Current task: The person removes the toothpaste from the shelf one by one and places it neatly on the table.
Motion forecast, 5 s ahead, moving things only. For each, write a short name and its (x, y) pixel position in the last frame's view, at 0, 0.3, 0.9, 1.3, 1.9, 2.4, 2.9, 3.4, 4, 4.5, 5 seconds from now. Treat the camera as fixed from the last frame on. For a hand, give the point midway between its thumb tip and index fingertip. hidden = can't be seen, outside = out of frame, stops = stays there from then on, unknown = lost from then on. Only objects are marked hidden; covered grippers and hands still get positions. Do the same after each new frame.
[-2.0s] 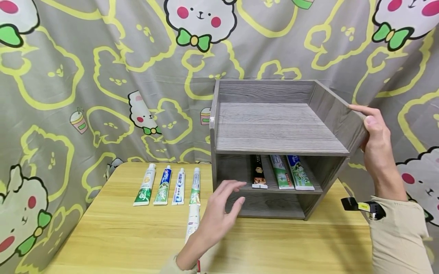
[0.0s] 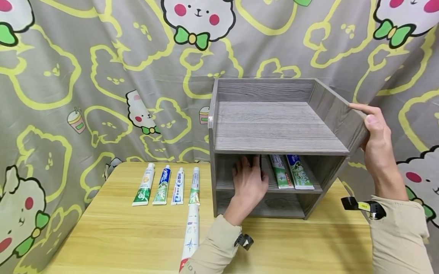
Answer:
black toothpaste tube: (258, 165) (258, 162) (255, 163) (250, 167) (247, 176) (247, 185) (244, 194) (241, 202) (233, 212) (219, 226) (204, 232)
left hand: (262, 163) (260, 163) (255, 164) (253, 163) (253, 175) (255, 185) (246, 193) (244, 206) (234, 217) (219, 231) (203, 235)

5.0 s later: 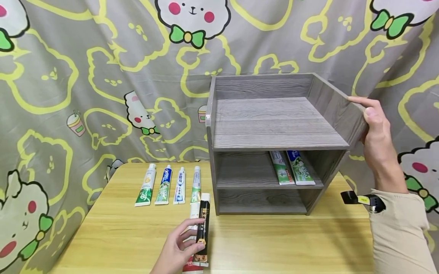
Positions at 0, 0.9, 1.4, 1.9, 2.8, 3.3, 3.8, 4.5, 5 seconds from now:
black toothpaste tube: (203, 231) (173, 235) stops
left hand: (205, 233) (175, 236) (176, 237) (178, 236) (174, 233) (185, 222) (209, 213) (245, 206) (264, 187)

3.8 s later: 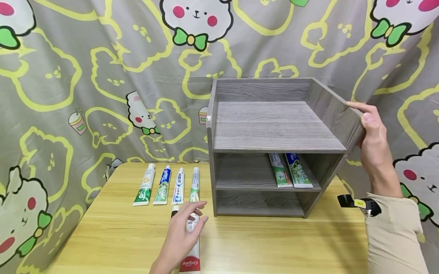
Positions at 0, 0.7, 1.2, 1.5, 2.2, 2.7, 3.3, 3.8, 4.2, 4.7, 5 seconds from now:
white and light green toothpaste tube: (279, 169) (279, 169) (279, 169) (279, 169) (279, 169) (279, 165) (277, 163) (275, 162) (268, 164) (262, 169) (259, 174)
left hand: (208, 213) (244, 206) (262, 188) (272, 176) (279, 165) (282, 159) (278, 162) (277, 162) (273, 161) (269, 166) (269, 170)

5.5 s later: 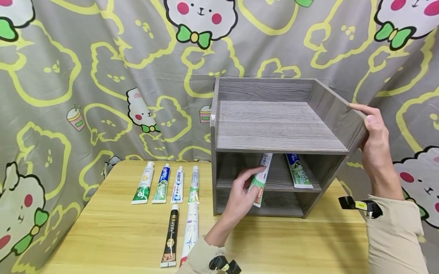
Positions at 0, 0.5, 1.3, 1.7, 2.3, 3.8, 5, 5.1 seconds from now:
white and light green toothpaste tube: (261, 179) (258, 185) (245, 197) (237, 209) (224, 219) (165, 226) (156, 233) (156, 233)
left hand: (263, 178) (262, 189) (248, 203) (240, 216) (225, 227) (161, 229) (154, 236) (154, 237)

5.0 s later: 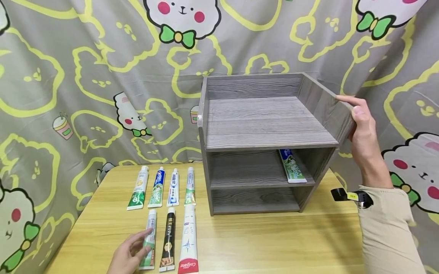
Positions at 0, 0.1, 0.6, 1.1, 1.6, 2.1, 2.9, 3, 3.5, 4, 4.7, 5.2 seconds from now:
left hand: (150, 241) (150, 242) (146, 241) (158, 226) (188, 217) (214, 213) (255, 191) (259, 188) (269, 179) (280, 170) (291, 158) (298, 156)

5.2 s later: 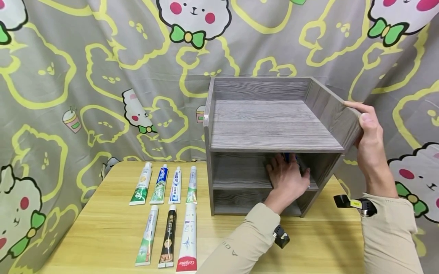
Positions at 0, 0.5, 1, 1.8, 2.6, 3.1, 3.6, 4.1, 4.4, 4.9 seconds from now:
blue and green Crest toothpaste tube: (293, 166) (294, 164) (292, 165) (282, 175) (263, 193) (253, 197) (239, 203) (226, 208) (218, 210) (199, 211)
left hand: (303, 160) (300, 161) (296, 163) (289, 171) (268, 192) (257, 199) (242, 204) (230, 211) (220, 213) (200, 214)

